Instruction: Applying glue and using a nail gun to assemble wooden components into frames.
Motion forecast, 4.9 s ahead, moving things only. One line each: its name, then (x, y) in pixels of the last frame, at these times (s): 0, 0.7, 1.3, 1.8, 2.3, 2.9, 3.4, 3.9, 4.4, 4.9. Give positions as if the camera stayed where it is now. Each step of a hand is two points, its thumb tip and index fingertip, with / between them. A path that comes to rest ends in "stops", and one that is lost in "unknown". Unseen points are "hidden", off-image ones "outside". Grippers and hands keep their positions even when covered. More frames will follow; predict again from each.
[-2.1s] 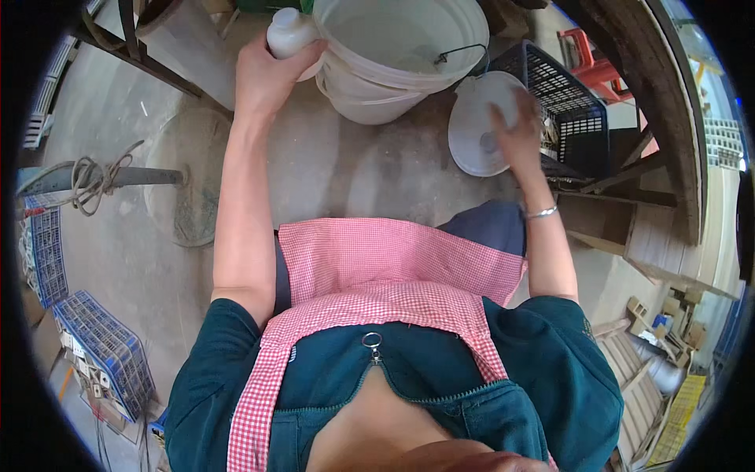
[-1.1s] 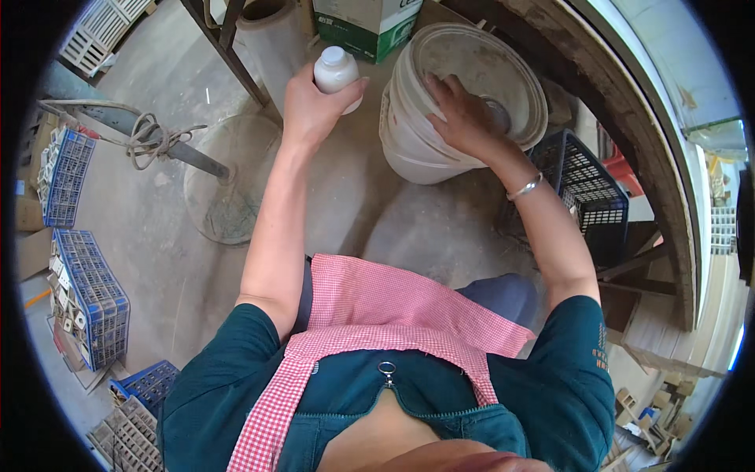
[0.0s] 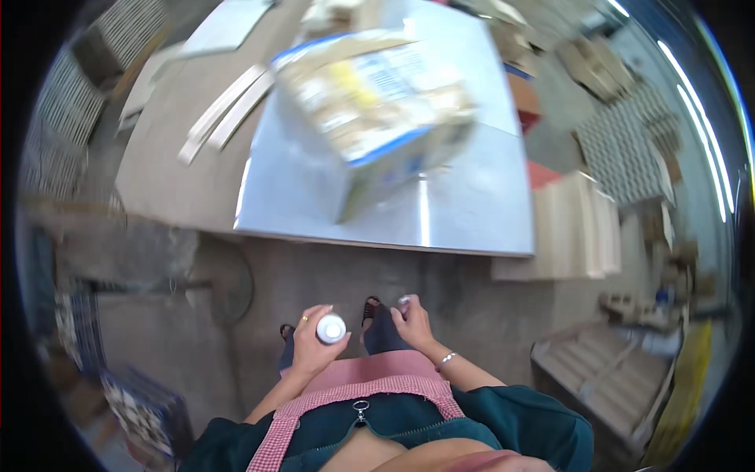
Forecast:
white plastic glue bottle: (332, 329) (600, 333) (645, 295) (655, 265) (653, 224) (647, 184) (632, 159) (624, 150) (613, 158) (555, 115)
left hand: (344, 337)/(332, 310) (599, 350)/(604, 320) (644, 306)/(648, 288) (656, 275)/(655, 262) (655, 228)/(653, 217) (648, 184)/(645, 181) (632, 156)/(630, 156) (621, 144)/(620, 148) (609, 148)/(609, 161) (549, 108)/(546, 117)
right hand: (395, 310)/(402, 302) (570, 389)/(571, 393) (602, 356)/(602, 345) (623, 344)/(622, 347) (639, 270)/(639, 272) (631, 202)/(630, 203) (620, 165)/(618, 165) (559, 101)/(557, 99) (522, 69)/(518, 66) (445, 13)/(440, 7)

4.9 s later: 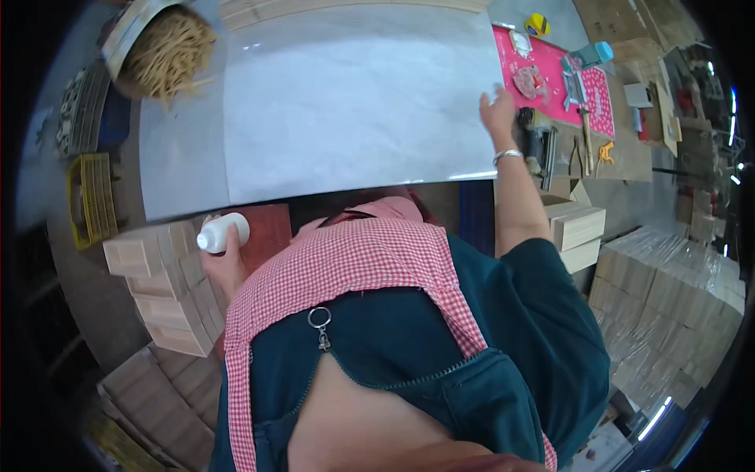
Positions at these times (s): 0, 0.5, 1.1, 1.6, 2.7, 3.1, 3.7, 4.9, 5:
white plastic glue bottle: (223, 234) (237, 148) (218, 219) (219, 207) (238, 110) (239, 114) (178, 157) (139, 156) (138, 157)
red nozzle cap: hidden hidden hidden hidden (215, 103) (206, 115) (154, 145) (114, 159) (112, 161)
pink rag: (530, 81) (510, 69) (273, 178) (280, 170) (298, 125) stops
left hand: (233, 224)/(213, 213) (253, 143)/(230, 139) (236, 210)/(209, 203) (237, 204)/(211, 192) (262, 119)/(242, 91) (258, 124)/(238, 105) (193, 158)/(174, 151) (152, 153)/(136, 155) (153, 155)/(137, 155)
right hand: (485, 93)/(494, 84) (504, 66)/(502, 61) (279, 184)/(272, 177) (284, 175)/(270, 163) (214, 115)/(208, 88) (213, 134)/(200, 112) (169, 165)/(157, 151) (122, 174)/(118, 158) (121, 176)/(117, 159)

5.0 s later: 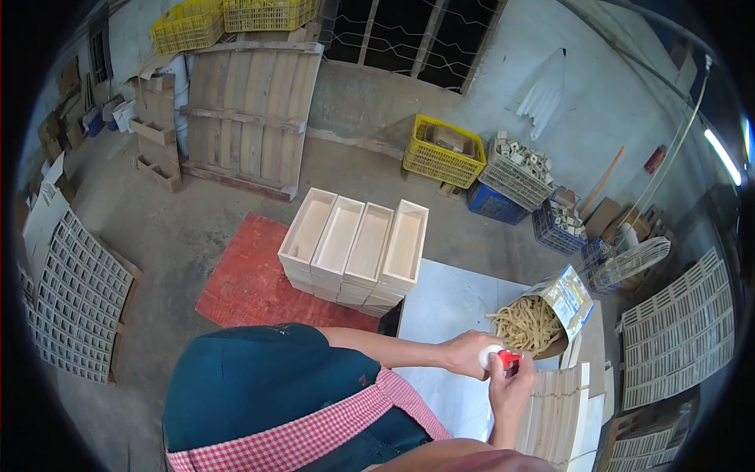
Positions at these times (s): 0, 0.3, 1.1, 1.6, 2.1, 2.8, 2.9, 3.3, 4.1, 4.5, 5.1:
white plastic glue bottle: (491, 356) (481, 367) (458, 380) (471, 402) (439, 411) (416, 438) (420, 444) (427, 469) outside outside outside
red nozzle cap: (508, 358) (504, 365) (471, 382) (485, 407) (460, 420) (450, 452) (449, 456) (443, 471) outside outside outside
pink rag: (441, 442) (441, 442) (441, 442) (441, 442) (455, 441) (476, 437) (480, 442) outside outside hidden hidden
left hand: (485, 370)/(493, 357) (473, 382)/(486, 374) (444, 397)/(462, 393) (476, 409)/(481, 407) (455, 405)/(448, 416) (432, 434)/(421, 446) (434, 442)/(421, 454) (441, 471)/outside outside stops
right hand: (495, 360)/(507, 361) (490, 370)/(505, 364) (463, 381)/(477, 384) (479, 404)/(478, 422) (457, 419)/(459, 428) (468, 436)/(472, 439) (472, 440)/(475, 443) outside outside outside outside

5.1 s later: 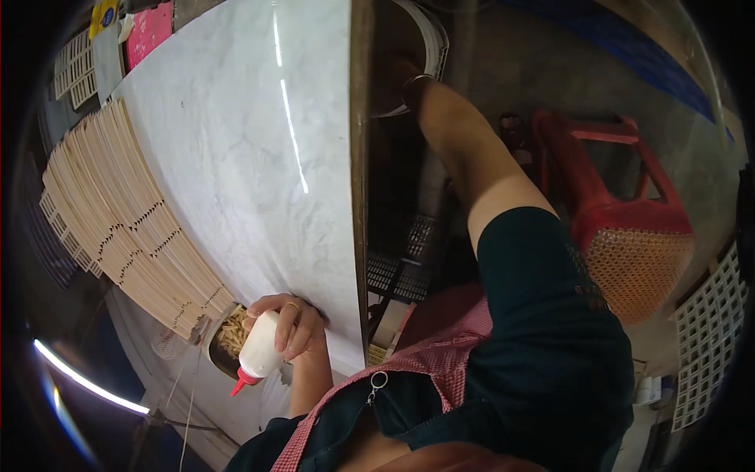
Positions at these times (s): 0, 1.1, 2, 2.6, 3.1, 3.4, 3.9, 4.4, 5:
white plastic glue bottle: (264, 345) (265, 346) (293, 333) (296, 356) (319, 380) (340, 389) (370, 397) (356, 358) (317, 335)
red nozzle cap: (245, 379) (248, 382) (287, 364) (293, 386) (323, 400) (345, 402) (379, 409) (350, 355) (302, 329)
pink rag: hidden hidden hidden hidden (326, 83) (233, 233) (272, 322) (258, 310) (241, 395)
left hand: (250, 325)/(248, 307) (246, 326)/(246, 308) (275, 310)/(276, 291) (278, 336)/(273, 311) (296, 364)/(297, 349) (324, 381)/(324, 372) (355, 393)/(355, 382) (345, 361)/(349, 349) (310, 335)/(309, 327)
right hand: (354, 70)/(367, 58) (365, 77)/(368, 72) (271, 65)/(270, 63) (343, 45)/(334, 50) (337, 96)/(331, 38) (253, 222)/(247, 215) (293, 309)/(286, 311) (280, 299)/(274, 297) (271, 385)/(258, 380)

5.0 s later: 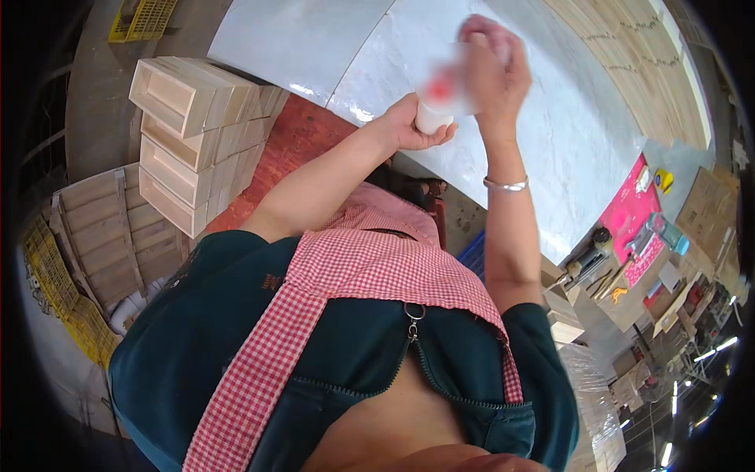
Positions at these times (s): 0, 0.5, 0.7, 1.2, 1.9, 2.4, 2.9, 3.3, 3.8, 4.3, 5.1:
white plastic glue bottle: (434, 111) (423, 112) (352, 139) (306, 155) (295, 158) (347, 145) (465, 155) (547, 182) (631, 206) hidden hidden
red nozzle cap: (440, 88) (407, 102) (332, 139) (287, 159) (273, 158) (323, 141) (457, 140) (550, 170) (642, 198) hidden hidden
pink rag: (486, 39) (534, 111) (562, 123) (411, 119) (522, 199) (553, 174) (572, 205) (598, 218) (622, 231) stops
red plastic stool: (434, 257) (434, 257) (434, 257) (434, 257) (434, 257) (434, 257) (434, 257) (434, 257) (434, 257) (434, 257) (427, 273)
left hand: (434, 100)/(448, 109) (413, 94)/(431, 106) (355, 116)/(375, 123) (303, 137)/(324, 139) (290, 138)/(312, 139) (341, 121)/(365, 129) (460, 130)/(471, 142) (544, 158)/(543, 176) (584, 204)/(578, 210) (531, 196)/(523, 199) (482, 225)/(497, 212)
right hand: (447, 74)/(454, 42) (527, 118)/(526, 110) (547, 111)/(560, 108) (417, 132)/(405, 114) (498, 202)/(509, 189) (532, 179)/(541, 165) (561, 215)/(572, 206) (611, 211)/(624, 217) (618, 197)/(622, 203) (603, 255)/(602, 257) (445, 230)/(446, 220)

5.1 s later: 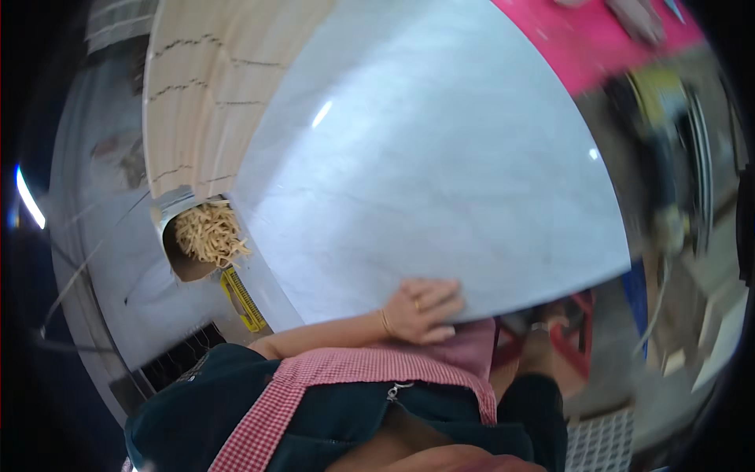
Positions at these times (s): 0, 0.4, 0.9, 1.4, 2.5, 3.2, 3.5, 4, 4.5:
bundle of notched wooden strips: hidden hidden hidden hidden (245, 105) (254, 59) (250, 58) (251, 71) (363, 185)
left hand: (450, 330)/(458, 299) (458, 315)/(468, 303) (466, 302)/(467, 297) (378, 283)/(386, 279) (280, 224)/(288, 210) (215, 131)/(229, 125) (216, 130)/(231, 128) (216, 136)/(232, 131) (297, 230)/(308, 220)
right hand: (538, 292)/(541, 274) (545, 260)/(519, 244) (584, 223)/(563, 219) (586, 275)/(587, 296) outside outside outside outside (592, 82)/(620, 54)

